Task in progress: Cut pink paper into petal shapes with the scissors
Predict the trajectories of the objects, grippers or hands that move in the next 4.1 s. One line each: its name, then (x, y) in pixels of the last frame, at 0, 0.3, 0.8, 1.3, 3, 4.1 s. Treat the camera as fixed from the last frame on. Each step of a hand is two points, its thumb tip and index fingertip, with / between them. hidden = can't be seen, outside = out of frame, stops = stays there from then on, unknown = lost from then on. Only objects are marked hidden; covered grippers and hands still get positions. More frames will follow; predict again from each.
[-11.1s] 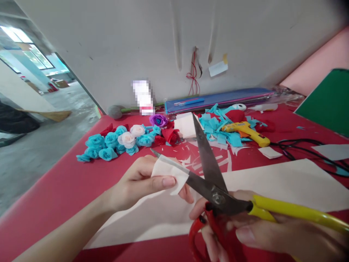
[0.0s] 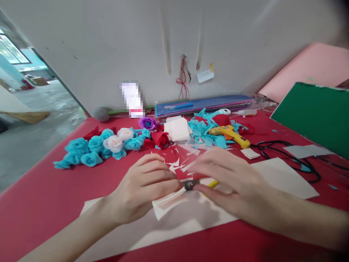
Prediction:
small pale pink paper petal stack: (169, 203) (184, 224) (190, 199) (162, 202) (132, 173) (131, 172)
light blue pen: hidden hidden hidden hidden (127, 117) (136, 170)
left hand: (166, 200)/(183, 191) (187, 223)/(200, 213) (173, 202)/(190, 205) (148, 215)/(161, 209) (120, 175)/(133, 179) (127, 176)/(128, 168)
right hand: (198, 183)/(191, 174) (200, 211)/(193, 218) (205, 199)/(198, 202) (178, 207)/(170, 204) (128, 119)/(132, 116) (141, 170)/(144, 166)

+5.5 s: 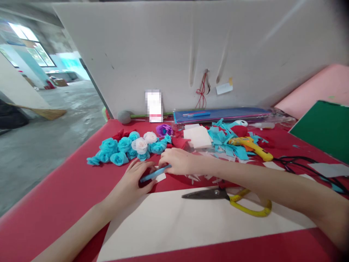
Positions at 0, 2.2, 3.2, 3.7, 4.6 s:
light blue pen: (155, 173) (175, 166) stops
square pale pink paper sheet: hidden (222, 149) (221, 176) (234, 185) (234, 193)
right hand: (160, 173)/(161, 168) (244, 133)/(222, 140) (243, 164)/(233, 162) (255, 173)/(262, 179) (255, 177)/(264, 187)

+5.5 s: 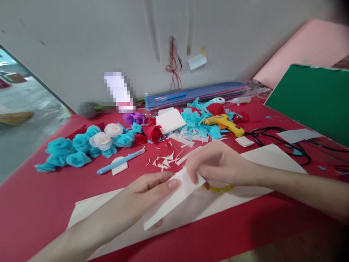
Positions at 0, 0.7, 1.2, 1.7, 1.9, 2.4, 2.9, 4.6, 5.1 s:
square pale pink paper sheet: (174, 195) (176, 199) (185, 203) (181, 219) (182, 216) (188, 205) (179, 191) (173, 197) (171, 194)
left hand: (178, 183)/(180, 196) (180, 191)/(171, 224) (189, 195)/(177, 227) (191, 209)/(196, 230) (191, 211)/(187, 237) (194, 199)/(201, 256) (190, 184)/(203, 213) (167, 191)/(185, 185) (166, 187)/(182, 182)
right hand: (202, 172)/(197, 187) (202, 175)/(198, 189) (184, 192)/(193, 195) (184, 204)/(187, 212) (183, 204)/(185, 210) (188, 190)/(192, 201) (182, 164)/(185, 172) unknown

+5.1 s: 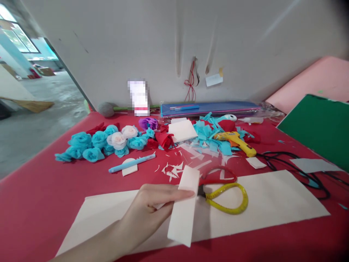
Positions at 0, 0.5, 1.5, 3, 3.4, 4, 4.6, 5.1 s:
square pale pink paper sheet: (184, 205) (180, 184) (195, 213) (187, 193) (186, 194) (187, 206) (185, 192) (185, 196)
left hand: (179, 197)/(197, 195) (174, 189)/(187, 173) (191, 214)/(211, 214) (182, 189)/(177, 211) (186, 192)/(185, 210) (191, 215)/(185, 213) (185, 200)/(173, 231) (176, 192)/(177, 221)

